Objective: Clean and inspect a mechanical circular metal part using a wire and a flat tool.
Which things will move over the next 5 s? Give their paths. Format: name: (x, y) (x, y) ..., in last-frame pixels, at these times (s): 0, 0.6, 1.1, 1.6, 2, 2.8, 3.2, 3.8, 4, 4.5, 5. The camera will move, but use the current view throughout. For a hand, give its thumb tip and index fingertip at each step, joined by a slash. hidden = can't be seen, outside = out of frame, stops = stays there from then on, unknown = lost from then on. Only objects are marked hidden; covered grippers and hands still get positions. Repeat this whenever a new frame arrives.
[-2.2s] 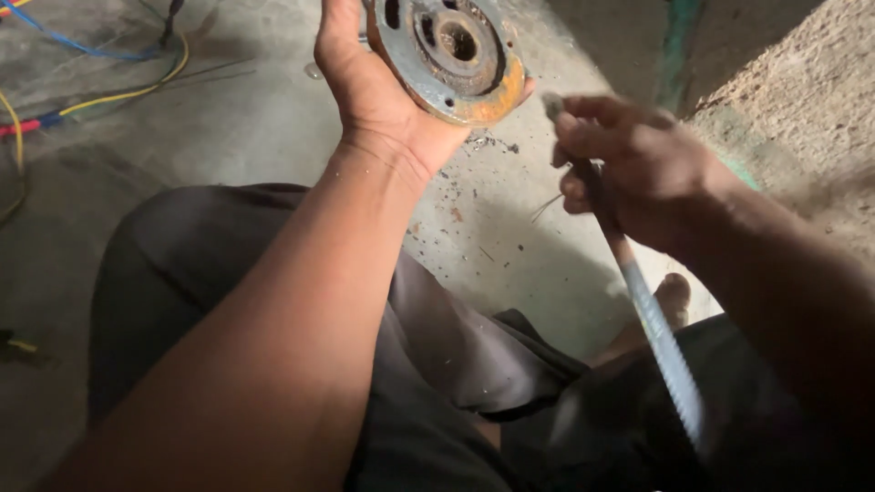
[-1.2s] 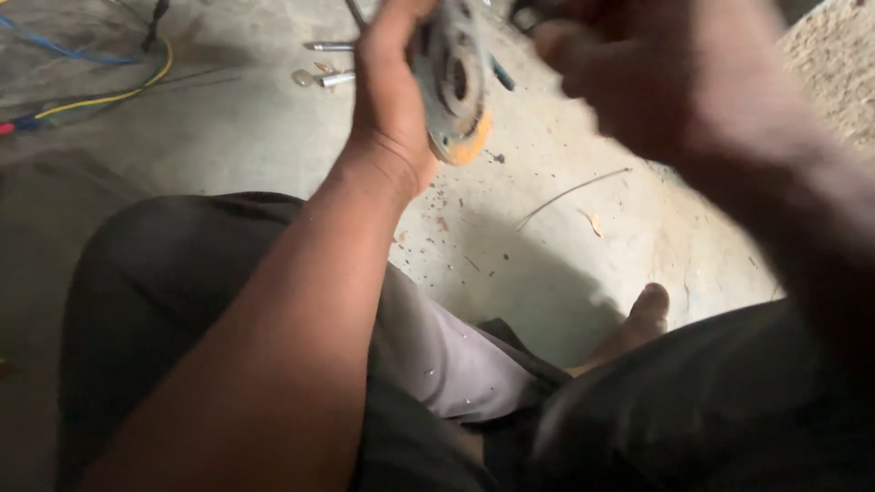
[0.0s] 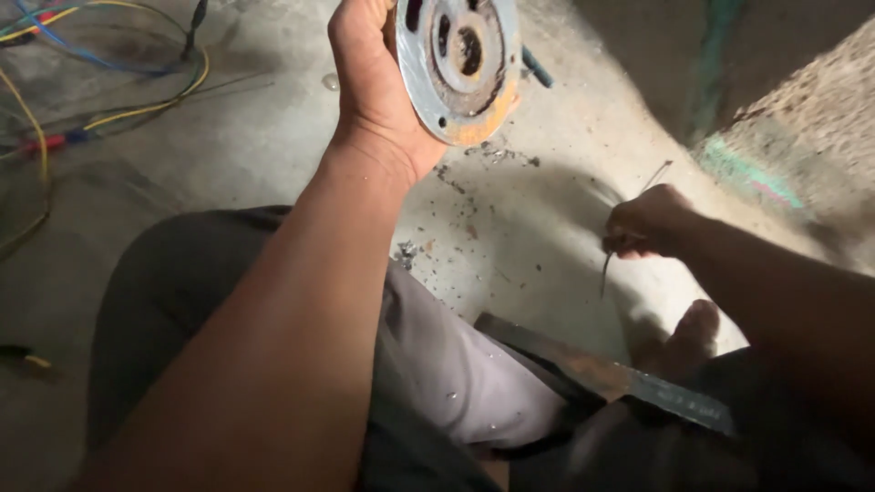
round rusty metal plate: (458, 57) (462, 63) (467, 66) (490, 73) (487, 81) (527, 93) (568, 60) (757, 141) (726, 147) (710, 34) (781, 85)
thin metal wire: (625, 216) hidden hidden (722, 87) (568, 17) (772, 18) outside outside outside hidden hidden
left hand: outside outside/(470, 0) outside/(480, 10) outside/(531, 12) outside/(519, 21) outside/(568, 28) outside outside/(837, 101) (866, 60)/(788, 113) outside outside/(821, 64)
right hand: (615, 228)/(624, 242) (628, 14)/(638, 9) outside/(597, 15) (596, 17)/(577, 10) (587, 19)/(588, 14) (609, 14)/(595, 33) outside/(727, 18) (838, 80)/(802, 110) (796, 126)/(763, 134) outside outside/(867, 115)

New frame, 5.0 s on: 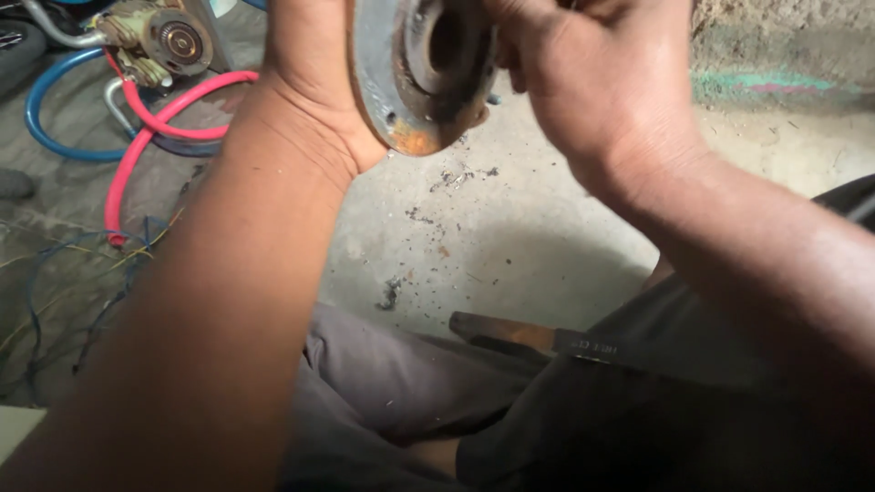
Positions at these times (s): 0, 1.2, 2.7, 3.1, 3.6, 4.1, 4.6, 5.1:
round rusty metal plate: (424, 48) (428, 65) (407, 84) (399, 53) (429, 65) (385, 87) (396, 96) (387, 104)
thin metal wire: hidden hidden (465, 4) outside outside outside (465, 6) (480, 14)
left hand: outside/(469, 1) outside outside outside outside outside outside outside/(401, 13)
right hand: outside/(487, 32) outside/(537, 21) (521, 7)/(507, 21) outside outside/(582, 1) outside (511, 5)/(519, 20) (522, 18)/(525, 30)

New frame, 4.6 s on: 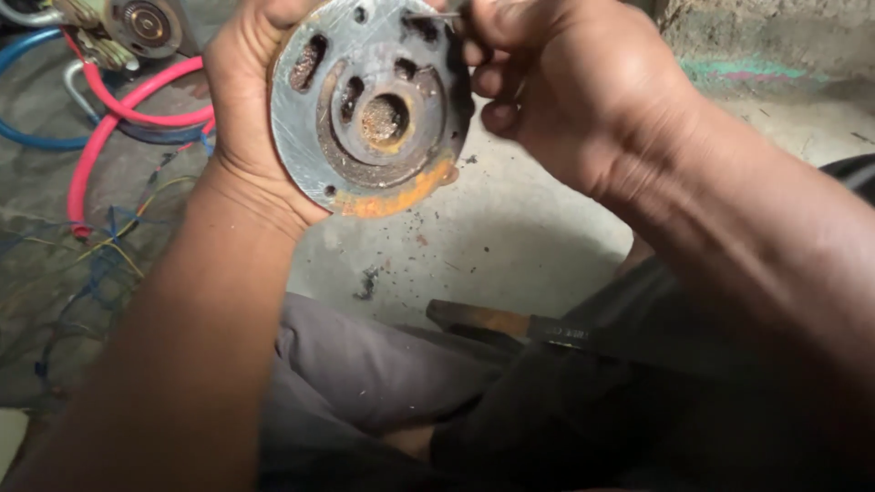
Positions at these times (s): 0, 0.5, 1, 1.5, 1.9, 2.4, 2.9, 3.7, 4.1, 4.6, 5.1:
round rusty metal plate: (372, 108) (368, 115) (387, 149) (386, 127) (388, 150) (366, 107) (404, 159) (339, 74) (349, 162) (392, 173) (375, 189)
flat hacksaw blade: (592, 339) (592, 339) (592, 339) (592, 339) (592, 339) (592, 339) (592, 339) (592, 339) (424, 255) (433, 192) (371, 181)
thin metal wire: (440, 15) (465, 18) (456, 88) (539, 17) (534, 17) (528, 17) (546, 39) (552, 55) (485, 130) stops
left hand: outside/(412, 11) (309, 2)/(377, 25) (383, 29)/(433, 84) outside/(415, 44) (372, 25)/(445, 87) outside/(378, 22) (388, 32)/(442, 87) outside (306, 107)/(334, 106) (353, 149)/(342, 160) (358, 194)/(337, 179)
right hand: (485, 12)/(493, 27) (499, 24)/(502, 36) (452, 66)/(462, 72) (492, 37)/(497, 58) (477, 71)/(475, 85) (475, 28)/(474, 49) (468, 84)/(465, 100) (519, 177)/(547, 192) (474, 276)/(469, 243) (427, 157)/(422, 124) (427, 188)/(421, 177)

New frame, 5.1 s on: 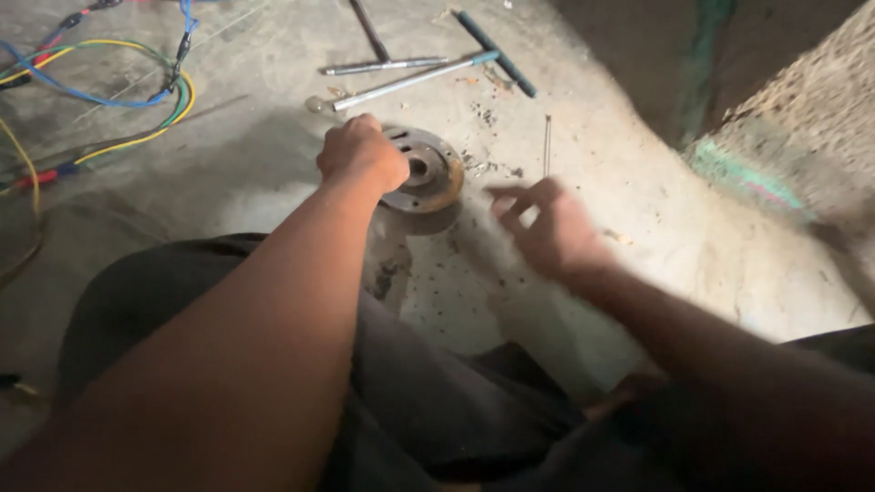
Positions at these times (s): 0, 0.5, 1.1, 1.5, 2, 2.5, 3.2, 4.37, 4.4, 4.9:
round rusty metal plate: (417, 169) (435, 145) (432, 146) (437, 153) (433, 162) (438, 161) (434, 153) (441, 152) (440, 151) (445, 166)
flat hacksaw blade: (503, 200) (452, 164) (435, 162) (451, 162) (443, 187) (454, 184) (449, 184) (454, 185) (455, 178) (454, 173)
left hand: (399, 168)/(374, 137) (440, 195)/(388, 135) (442, 197)/(387, 120) (438, 209)/(383, 106) (428, 223)/(400, 116) (410, 201)/(393, 117) (415, 219)/(398, 108) (427, 211)/(404, 95) (427, 212)/(406, 97) (414, 219)/(408, 149)
right hand: (499, 206)/(490, 187) (478, 187)/(479, 179) (463, 180)/(469, 171) (474, 180)/(475, 183) (473, 193)/(483, 193) (476, 173)/(480, 182) (470, 193)/(475, 196) (482, 192)/(483, 185) (482, 187)/(483, 182) (480, 167)/(486, 173)

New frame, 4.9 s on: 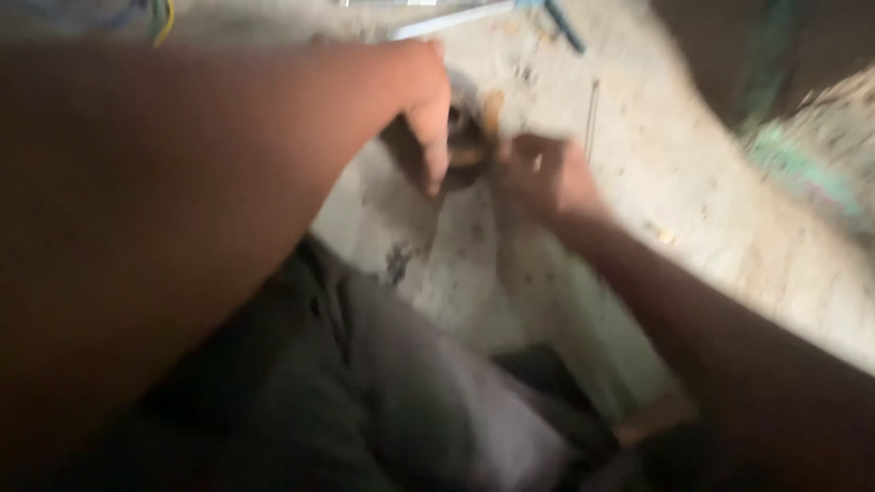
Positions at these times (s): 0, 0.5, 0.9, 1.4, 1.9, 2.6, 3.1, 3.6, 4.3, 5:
round rusty metal plate: (462, 123) (457, 109) (470, 118) (460, 105) (455, 139) (446, 106) (465, 146) (448, 102) (462, 114) (468, 108)
flat hacksaw blade: (485, 139) (483, 114) (495, 132) (484, 111) (477, 187) (473, 96) (492, 194) (493, 185) (495, 172) (508, 166)
left hand: (420, 189)/(416, 94) (416, 199)/(411, 113) (414, 205)/(420, 103) (416, 217)/(422, 119) (409, 206)/(419, 106) (402, 200)/(409, 128) (404, 206)/(417, 97) (446, 190)/(405, 78) (464, 182)/(421, 62) (484, 171)/(419, 26)
right hand: (509, 129)/(511, 137) (507, 143)/(509, 150) (510, 161)/(513, 159) (503, 188)/(507, 182) (499, 174)/(504, 173) (501, 155)/(506, 156) (502, 148)/(514, 156) (560, 155)/(552, 145) (522, 175)/(517, 178) (529, 153)/(537, 155)

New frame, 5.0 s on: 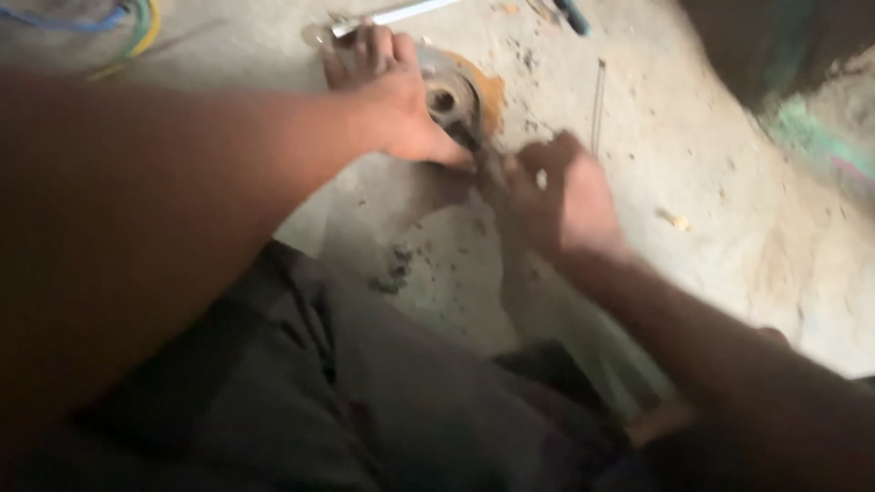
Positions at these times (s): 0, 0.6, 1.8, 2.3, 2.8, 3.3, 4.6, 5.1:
round rusty metal plate: (444, 100) (443, 110) (442, 106) (451, 104) (440, 90) (433, 81) (447, 101) (449, 96)
flat hacksaw blade: (488, 160) (479, 163) (480, 155) (493, 140) (506, 126) (518, 112) (498, 118) (603, 302)
left hand: (465, 166)/(388, 14) (468, 165)/(385, 21) (466, 160)/(378, 18) (487, 137)/(381, 25) (463, 177)/(383, 32) (458, 155)/(378, 6) (467, 164)/outside (457, 184)/(400, 63)
right hand: (509, 146)/(519, 147) (500, 149)/(506, 151) (503, 144)/(511, 148) (498, 149)/(513, 151) (504, 161)/(520, 158) (539, 118)/(544, 125) (512, 143)/(514, 113) (489, 116)/(501, 102)

